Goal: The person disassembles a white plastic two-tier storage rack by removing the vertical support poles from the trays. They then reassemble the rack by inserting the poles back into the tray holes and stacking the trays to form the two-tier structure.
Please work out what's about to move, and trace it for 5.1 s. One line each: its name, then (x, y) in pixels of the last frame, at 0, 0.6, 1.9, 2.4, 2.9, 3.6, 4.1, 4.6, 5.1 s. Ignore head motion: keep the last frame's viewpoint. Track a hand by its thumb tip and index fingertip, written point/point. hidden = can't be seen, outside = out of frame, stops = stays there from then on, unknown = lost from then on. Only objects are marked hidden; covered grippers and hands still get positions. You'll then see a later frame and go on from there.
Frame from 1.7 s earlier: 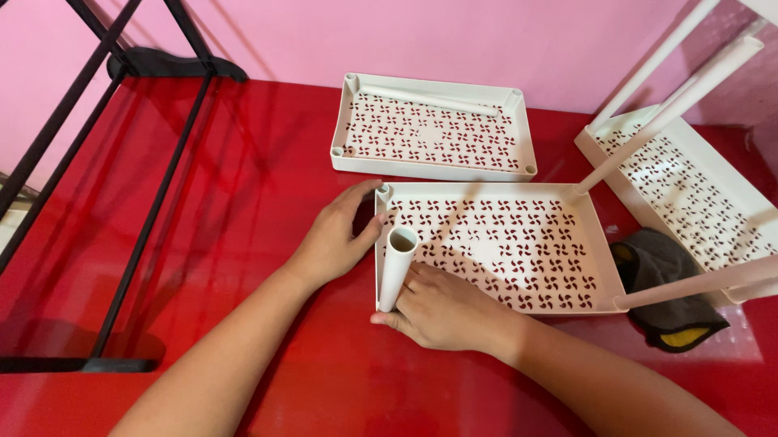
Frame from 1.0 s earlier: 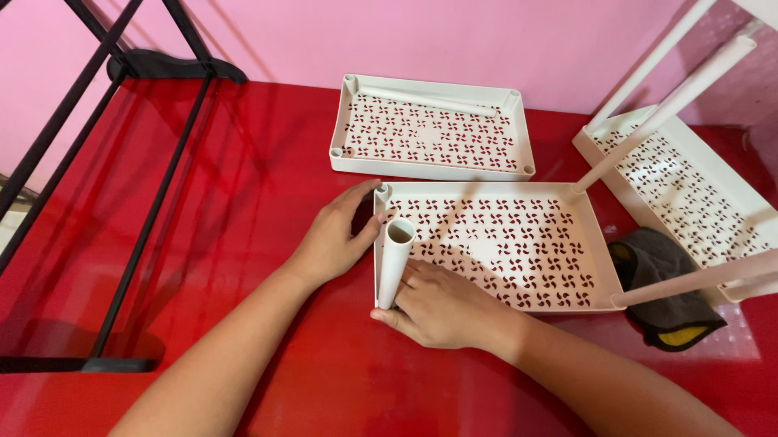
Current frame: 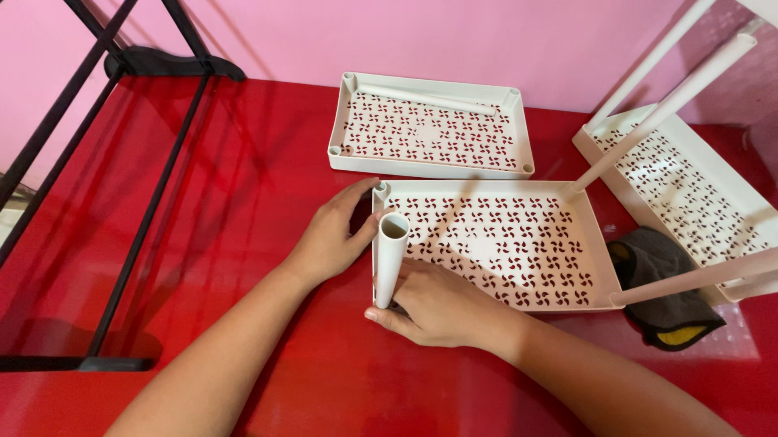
white perforated plastic tray: (492, 246) (492, 246) (493, 246) (496, 247) (446, 248) (424, 252) (398, 252) (388, 237) (382, 241)
white plastic pole: (389, 261) (395, 263) (527, 78) (420, 117) stops
white plastic pole: (665, 112) (665, 112) (665, 112) (665, 112) (665, 112) (665, 112) (665, 112) (609, 95) (583, 84)
left hand: (382, 215)/(374, 178) (383, 216)/(375, 178) (383, 215)/(376, 177) (383, 217)/(376, 180) (340, 215)/(348, 179) (440, 263)/(450, 217) (517, 235)/(518, 225) (512, 176)/(505, 145) (503, 182)/(515, 155)
right hand: (370, 316)/(389, 307) (373, 317)/(393, 308) (491, 169)/(502, 130) (482, 189)/(492, 141) (554, 235)/(540, 193) (538, 301)/(543, 282) (517, 309)/(520, 293) (519, 210)/(528, 169) (502, 202)/(514, 162)

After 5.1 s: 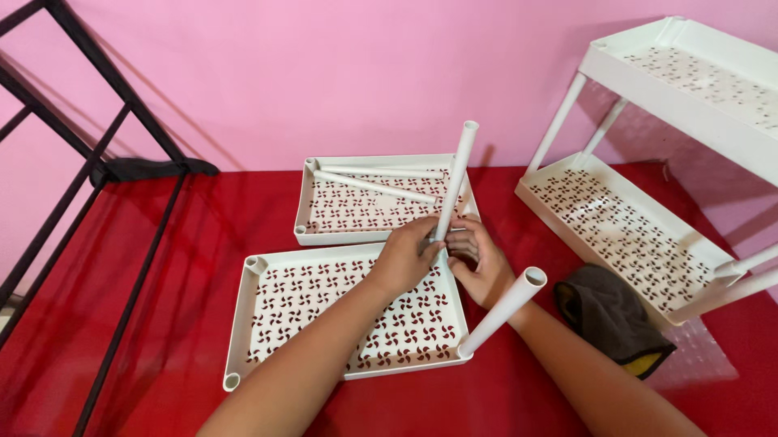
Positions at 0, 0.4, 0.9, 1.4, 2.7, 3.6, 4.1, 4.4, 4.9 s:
white plastic pole: (453, 186) (479, 204) (478, 207) (476, 207) (471, 200) (429, 185) (375, 197) (366, 188) (368, 194)
left hand: (443, 247)/(449, 223) (457, 264)/(471, 249) (458, 269)/(454, 258) (461, 268)/(452, 250) (464, 264)/(459, 242) (367, 206)/(374, 190) (312, 207)/(318, 187) (316, 202)/(314, 183) (307, 190)/(314, 183)
right hand: (451, 262)/(454, 225) (457, 269)/(453, 227) (452, 279)/(449, 217) (452, 284)/(451, 214) (450, 280)/(451, 210) (447, 275)/(431, 233) stops

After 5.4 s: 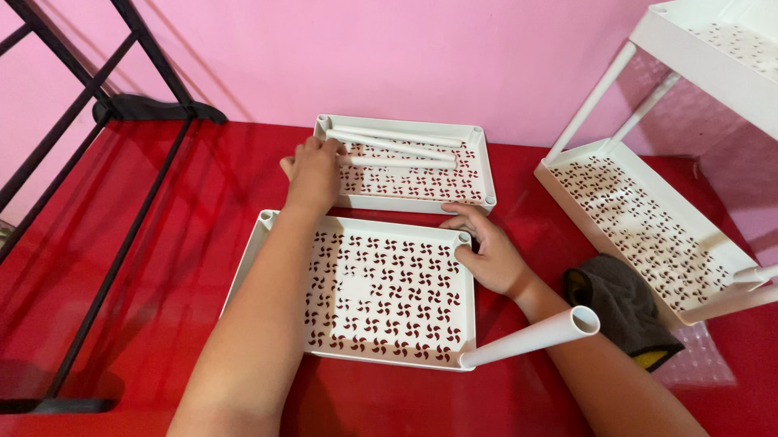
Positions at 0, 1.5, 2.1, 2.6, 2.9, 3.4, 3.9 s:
white perforated plastic tray: (355, 289) (370, 305) (342, 266) stops
white plastic pole: (394, 163) (392, 147) stops
white plastic pole: (529, 340) (529, 340) (503, 261) (515, 272) (515, 269) (519, 270) (525, 266)
left hand: (333, 161)/(340, 149) (469, 246)/(484, 233) (432, 323)/(439, 282) (434, 339)/(438, 288) stops
right hand: (458, 250)/(444, 210) (507, 413)/(481, 378) (453, 317)/(457, 304) (450, 329)/(455, 314) (451, 325)/(459, 313) (454, 330)/(461, 313) (462, 320)/(458, 310)

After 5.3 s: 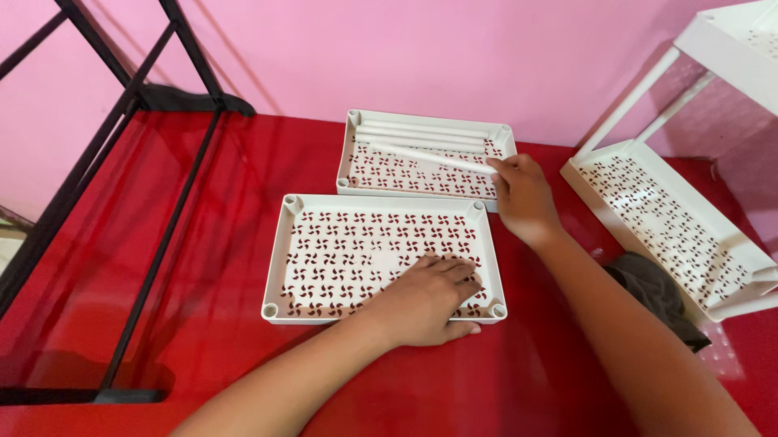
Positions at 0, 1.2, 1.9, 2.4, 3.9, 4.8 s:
white perforated plastic tray: (383, 259) (391, 265) (441, 277) (477, 277) (525, 298) (517, 296)
white plastic pole: (435, 159) (456, 190) stops
white two-tier plastic rack: (705, 152) (705, 152) (705, 152) (705, 152) outside (718, 157)
dark gray and yellow cloth: (654, 299) (727, 357) (757, 374) stops
left hand: (473, 332)/(476, 288) (479, 331)/(484, 293) (527, 353)/(536, 325) (504, 243)/(518, 229) (444, 229)/(455, 223) (463, 224)/(468, 214)
right hand: (495, 176)/(487, 161) (632, 305)/(618, 271) (720, 287)/(720, 272) (596, 341)/(593, 314) outside outside

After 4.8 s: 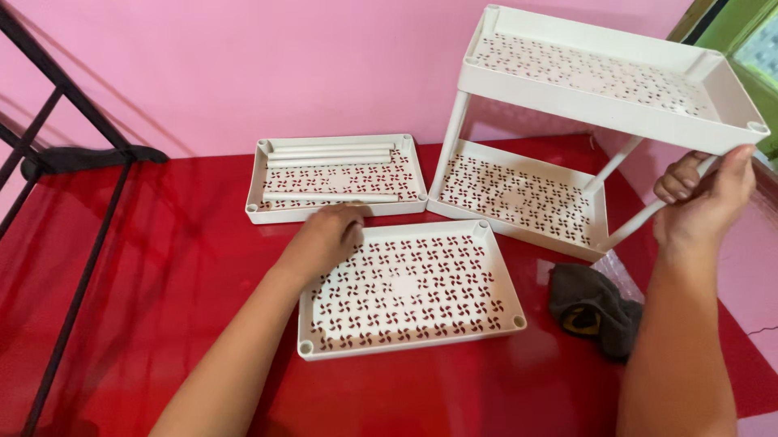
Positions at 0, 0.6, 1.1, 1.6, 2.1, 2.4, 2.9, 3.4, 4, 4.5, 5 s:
white perforated plastic tray: (407, 288) (449, 302) stops
white two-tier plastic rack: (559, 136) (557, 133) (538, 133) (524, 128) (531, 126) (526, 126) (529, 124) (525, 129) (523, 126) (523, 124) (515, 130)
left hand: (358, 231)/(363, 222) (467, 136)/(452, 102) (450, 116)/(457, 123) (445, 117)/(453, 124) (448, 119)/(456, 116) (452, 122)/(460, 120) (453, 122)/(457, 125) (451, 121)/(458, 122) (449, 118)/(462, 118) (446, 117)/(455, 123) (436, 103)/(419, 66)
right hand: (754, 158)/(700, 167) (771, 135)/(703, 161) (747, 121)/(676, 148) (646, 111)/(670, 87) (462, 133)/(462, 91) (464, 122)/(452, 86) (463, 123)/(451, 85) (462, 122)/(450, 81) (469, 116)/(454, 80) (480, 124)/(481, 80) (665, 129)/(644, 125)

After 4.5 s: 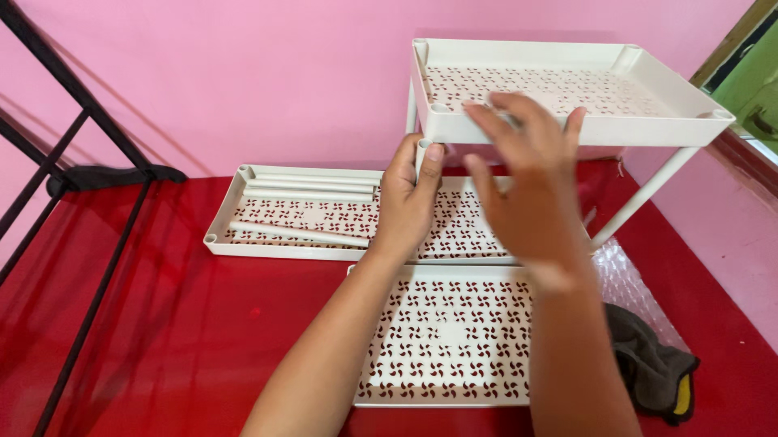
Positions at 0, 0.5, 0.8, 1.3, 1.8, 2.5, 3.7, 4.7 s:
white two-tier plastic rack: (523, 152) (523, 156) (530, 152) (531, 152) (533, 151) (534, 152) (549, 151) (591, 151)
left hand: (437, 146)/(448, 151) (426, 131)/(410, 94) (418, 129)/(403, 93) (424, 128)/(407, 86) (431, 131)/(413, 85) (433, 134)/(413, 88) (479, 187)/(460, 185) (442, 280)/(458, 279)
right hand: (471, 153)/(470, 109) (673, 158)/(651, 153) (700, 150)/(666, 154) (711, 147)/(668, 157) (722, 142)/(677, 161) (728, 137)/(678, 172) (541, 167)/(563, 111) (568, 176)/(591, 129)

